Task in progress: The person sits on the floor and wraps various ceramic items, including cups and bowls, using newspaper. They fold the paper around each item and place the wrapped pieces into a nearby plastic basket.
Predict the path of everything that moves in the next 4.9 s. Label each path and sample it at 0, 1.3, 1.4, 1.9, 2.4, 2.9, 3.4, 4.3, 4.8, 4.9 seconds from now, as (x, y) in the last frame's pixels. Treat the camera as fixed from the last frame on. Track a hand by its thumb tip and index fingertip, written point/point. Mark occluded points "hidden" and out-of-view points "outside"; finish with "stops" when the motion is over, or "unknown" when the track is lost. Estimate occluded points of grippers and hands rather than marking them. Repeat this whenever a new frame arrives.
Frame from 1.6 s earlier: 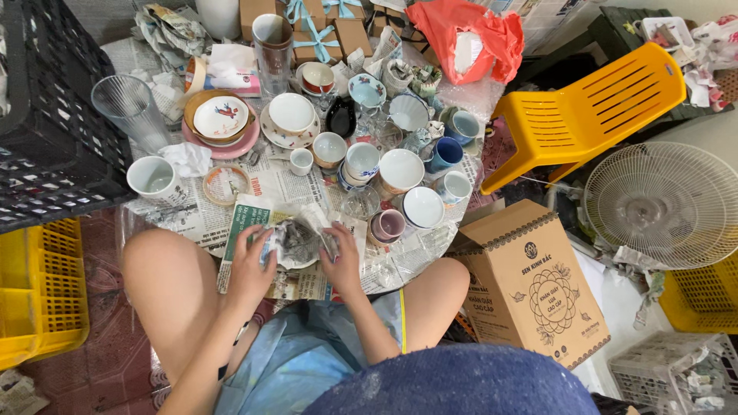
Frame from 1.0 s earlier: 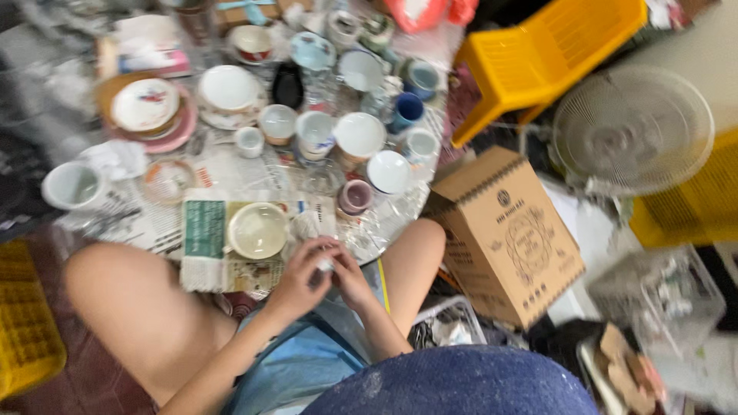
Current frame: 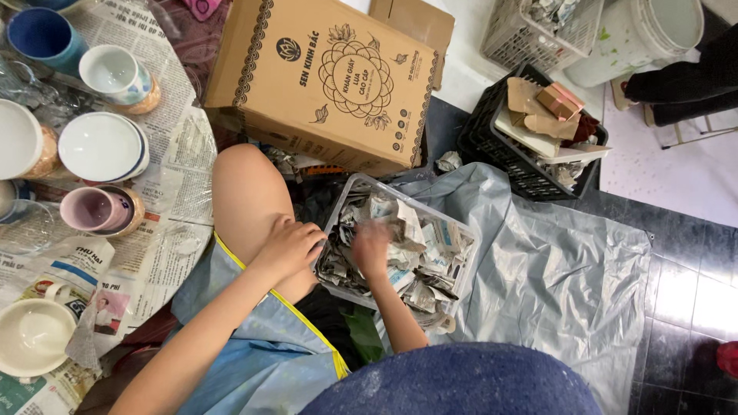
newspaper sheet with blue headline: hidden (46, 311) (20, 330) (57, 371) outside outside (61, 350) (15, 382) (59, 364) (57, 354)
left hand: (320, 249)/(322, 239) (42, 335)/(67, 307) (31, 355)/(48, 325) (50, 413)/outside outside outside outside (34, 369)/(23, 361) outside outside
right hand: (356, 238)/(357, 228) (51, 339)/(42, 316) (45, 377)/(34, 347) (84, 372)/(85, 357) (17, 337)/(17, 308) outside (125, 277)/(133, 265) (134, 361)/(98, 334) (143, 278)/(141, 268) (142, 269)/(152, 262)

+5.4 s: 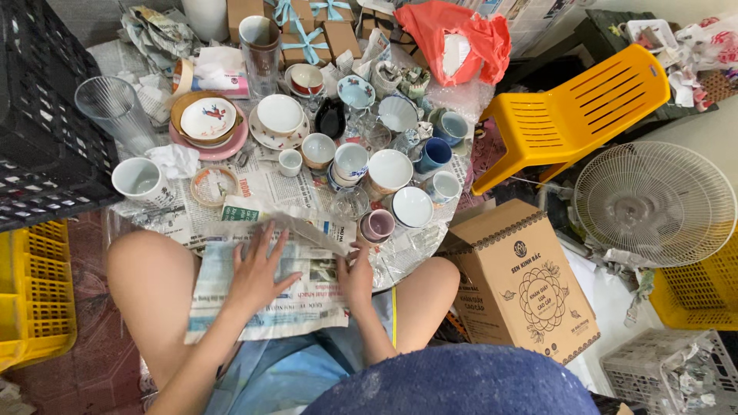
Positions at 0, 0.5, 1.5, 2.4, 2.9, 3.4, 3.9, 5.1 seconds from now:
newspaper sheet with blue headline: (274, 280) (261, 264) (272, 248) (279, 262) (282, 258) (275, 261) (278, 255) (288, 260)
left hand: (299, 274)/(282, 231) (293, 261)/(289, 237) (277, 282)/(279, 228) (301, 278)/(287, 245) (303, 278)/(281, 242) (301, 276)/(291, 244) (270, 254)/(270, 246) (268, 231)/(263, 228)
right hand: (340, 259)/(353, 246) (293, 273)/(299, 242) (285, 266)/(286, 245) (297, 242)/(300, 220) (305, 239)/(297, 215) (289, 229)/(289, 218) (290, 230)/(286, 215) (313, 269)/(308, 237)

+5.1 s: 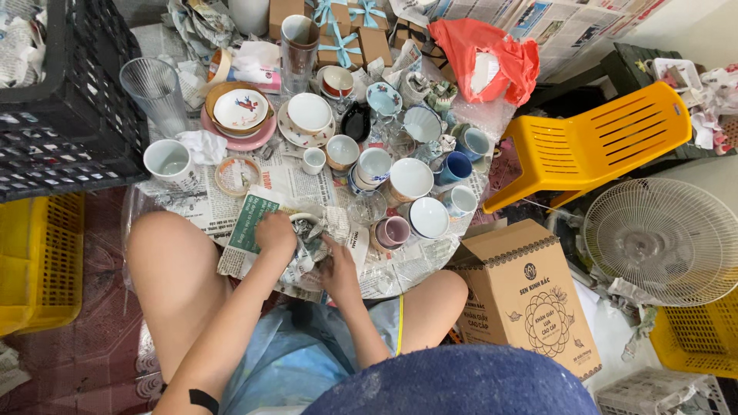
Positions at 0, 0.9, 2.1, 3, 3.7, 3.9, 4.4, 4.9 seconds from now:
newspaper sheet with blue headline: (300, 254) (293, 263) (341, 299) (342, 309) (269, 174) (273, 192) (277, 177) (280, 163)
newspaper sheet with green panel: (259, 231) (259, 231) (290, 247) (296, 258) (299, 257) (298, 255) (303, 262) (302, 255)
left hand: (282, 223)/(278, 220) (286, 283)/(284, 247) (245, 247)/(235, 239) (286, 262)/(290, 249) (286, 261)/(286, 249) (286, 259)/(286, 248) (282, 260)/(279, 244) (274, 270)/(284, 241)
right hand: (325, 265)/(324, 233) (306, 237)/(304, 229) (351, 262)/(349, 259) (321, 267)/(308, 238) (314, 162)/(325, 155) (299, 173)/(298, 163) (320, 194)/(321, 178) (319, 280)/(326, 260)

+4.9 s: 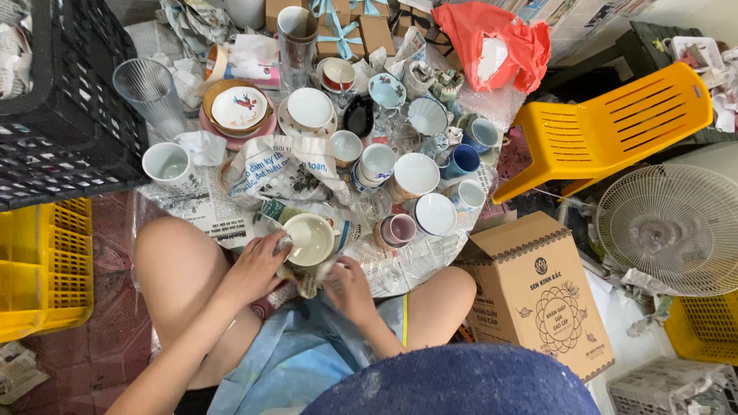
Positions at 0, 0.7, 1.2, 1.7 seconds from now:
newspaper sheet with green panel: (304, 265) (299, 251) stops
left hand: (279, 277)/(289, 248) (300, 255)/(297, 247) (299, 282)/(297, 258) (303, 269)/(300, 263)
right hand: (325, 286)/(331, 266) (309, 266)/(313, 260) (308, 255)/(313, 259) (310, 257)/(312, 245)

